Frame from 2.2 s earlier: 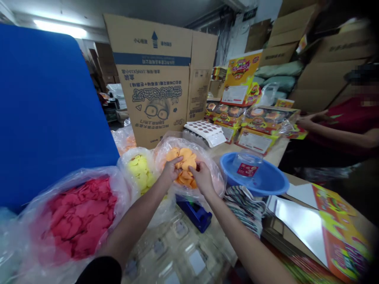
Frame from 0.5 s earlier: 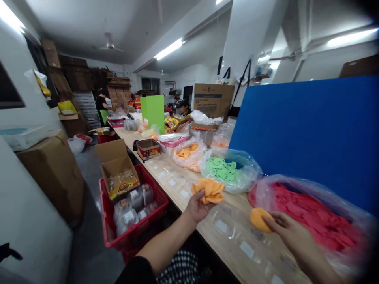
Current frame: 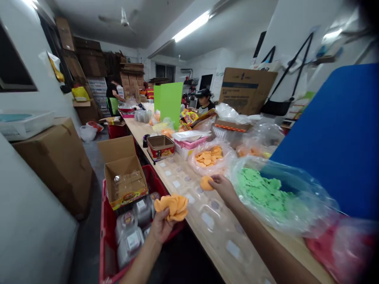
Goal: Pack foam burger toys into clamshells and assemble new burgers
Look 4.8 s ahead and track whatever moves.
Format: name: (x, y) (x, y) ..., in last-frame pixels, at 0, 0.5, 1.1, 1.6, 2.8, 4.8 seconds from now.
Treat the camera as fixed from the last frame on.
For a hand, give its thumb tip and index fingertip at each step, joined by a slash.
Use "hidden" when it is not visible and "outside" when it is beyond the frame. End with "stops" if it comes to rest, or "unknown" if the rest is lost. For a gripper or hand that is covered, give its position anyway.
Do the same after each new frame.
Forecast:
bunch of orange foam slices: (172, 207) (162, 196) (162, 193) (161, 182) (165, 176) (166, 186)
orange foam bun slice: (207, 183) (164, 156) (163, 163) stops
left hand: (170, 210)/(168, 200) (158, 198)/(158, 189) (156, 194)/(158, 188) (159, 183)/(157, 179) (161, 175)/(162, 171) (158, 186)/(162, 183)
right hand: (209, 181)/(209, 179) (167, 156)/(166, 153) (165, 161)/(164, 160) (168, 160)/(167, 166) (169, 174)/(169, 172) unknown

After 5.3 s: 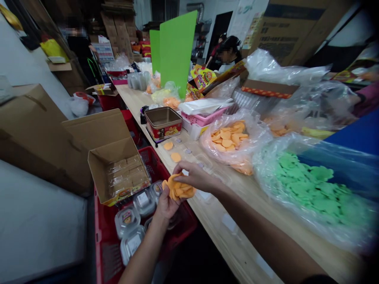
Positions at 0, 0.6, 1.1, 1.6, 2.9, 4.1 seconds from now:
bunch of orange foam slices: (179, 187) (177, 196) (179, 194) (178, 196) (182, 194) (196, 200)
left hand: (168, 184)/(176, 180) (165, 195)/(171, 187) (168, 194)/(174, 185) (166, 195)/(173, 186) (169, 193)/(176, 185) (190, 198)/(191, 188)
right hand: (176, 177)/(176, 175) (189, 166)/(189, 164) (192, 166)/(190, 165) (187, 176)/(187, 174) (191, 165)/(190, 168) (221, 178)/(218, 183)

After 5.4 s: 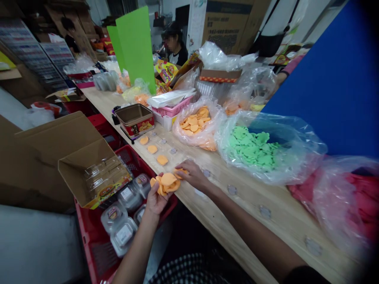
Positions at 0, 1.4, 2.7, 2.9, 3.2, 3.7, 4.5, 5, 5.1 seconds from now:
bunch of orange foam slices: (166, 183) (187, 191) (205, 198) (206, 197) (213, 199) (240, 211) (248, 216) (296, 244) (312, 254)
orange foam bun slice: hidden hidden (228, 208) (227, 205) hidden hidden hidden (234, 203) (234, 203)
orange foam bun slice: hidden hidden hidden hidden (236, 204) (277, 220) (268, 234) hidden hidden
left hand: (159, 182)/(161, 176) (179, 186)/(183, 178) (199, 190)/(203, 185) (199, 190)/(204, 185) (206, 190)/(211, 185) (233, 199)/(239, 198) (245, 206)/(253, 205) (292, 229)/(313, 240) (303, 237)/(321, 249)
right hand: (177, 174)/(176, 170) (204, 196)/(203, 187) (233, 203)/(231, 204) (234, 204)/(232, 203) (237, 209)/(235, 198) (295, 222)/(287, 220) (284, 233)/(281, 231) (333, 268)/(317, 251) (372, 277)/(345, 264)

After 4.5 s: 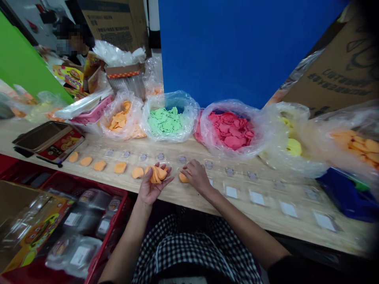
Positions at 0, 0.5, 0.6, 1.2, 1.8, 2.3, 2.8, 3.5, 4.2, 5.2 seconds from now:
bunch of orange foam slices: (157, 174) (181, 173) (188, 173) (187, 174) (214, 176) (228, 181) (228, 178) (226, 174) (254, 181) (285, 190)
orange foam bun slice: hidden hidden (191, 169) (205, 178) hidden hidden hidden hidden (205, 175) (205, 175)
orange foam bun slice: hidden hidden hidden hidden hidden (226, 176) (250, 174) (237, 185) hidden hidden
left hand: (152, 168)/(159, 164) (176, 166)/(188, 166) (181, 167)/(193, 168) (184, 167)/(190, 166) (211, 169)/(221, 170) (222, 169)/(235, 175) (228, 175)/(231, 175) (223, 170)/(228, 171) (257, 182)/(255, 179) (289, 189)/(285, 187)
right hand: (183, 171)/(183, 170) (190, 174)/(186, 170) (200, 167)/(196, 168) (212, 185)/(208, 187) (217, 173)/(215, 167) (234, 177)/(232, 173) (264, 173)/(258, 171) (242, 195)/(238, 194) (291, 187)/(287, 182) (291, 191)/(286, 189)

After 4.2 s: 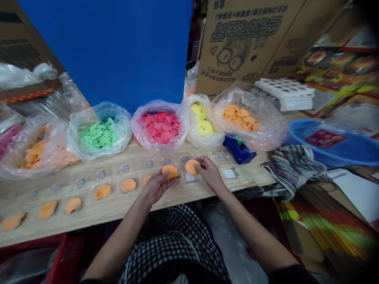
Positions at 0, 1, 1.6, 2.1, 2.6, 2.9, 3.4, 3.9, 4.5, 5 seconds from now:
bunch of orange foam slices: (170, 172) (186, 171) hidden hidden hidden hidden hidden hidden hidden hidden
orange foam bun slice: (192, 166) hidden (189, 176) stops
orange foam bun slice: hidden hidden hidden hidden hidden hidden (253, 109) (234, 163) (231, 170) (231, 169)
left hand: (170, 172)/(172, 169) (186, 169)/(187, 168) (202, 163)/(202, 160) (207, 170)/(211, 171) (205, 160)/(209, 161) (201, 158)/(206, 159) (203, 157)/(206, 157) (205, 161)/(206, 161) (206, 150)/(206, 151) (199, 121)/(196, 123)
right hand: (194, 165)/(194, 162) (192, 169)/(191, 168) (213, 166)/(213, 166) (223, 156)/(220, 155) (235, 121)/(241, 117) (239, 122)/(241, 119) (264, 108)/(257, 112) (239, 155)/(237, 158) (237, 164)/(236, 164) (222, 123)/(217, 122)

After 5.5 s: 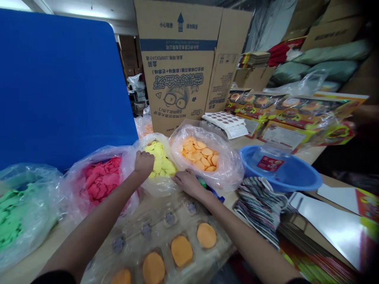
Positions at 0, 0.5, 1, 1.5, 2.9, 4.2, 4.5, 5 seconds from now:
yellow foam cheese slice: hidden hidden hidden hidden (203, 209) (177, 159) (197, 185) (208, 239)
left hand: (152, 162)/(151, 162) (165, 164)/(154, 161) (163, 159)/(149, 152) (159, 152)/(154, 148) (164, 162)/(162, 158) unknown
right hand: (173, 178)/(176, 182) (171, 177)/(175, 182) (173, 179)/(176, 182) (173, 178)/(175, 182) (201, 197)/(200, 192) (180, 154)/(181, 150) (196, 180)/(196, 175) (203, 229)/(202, 228)

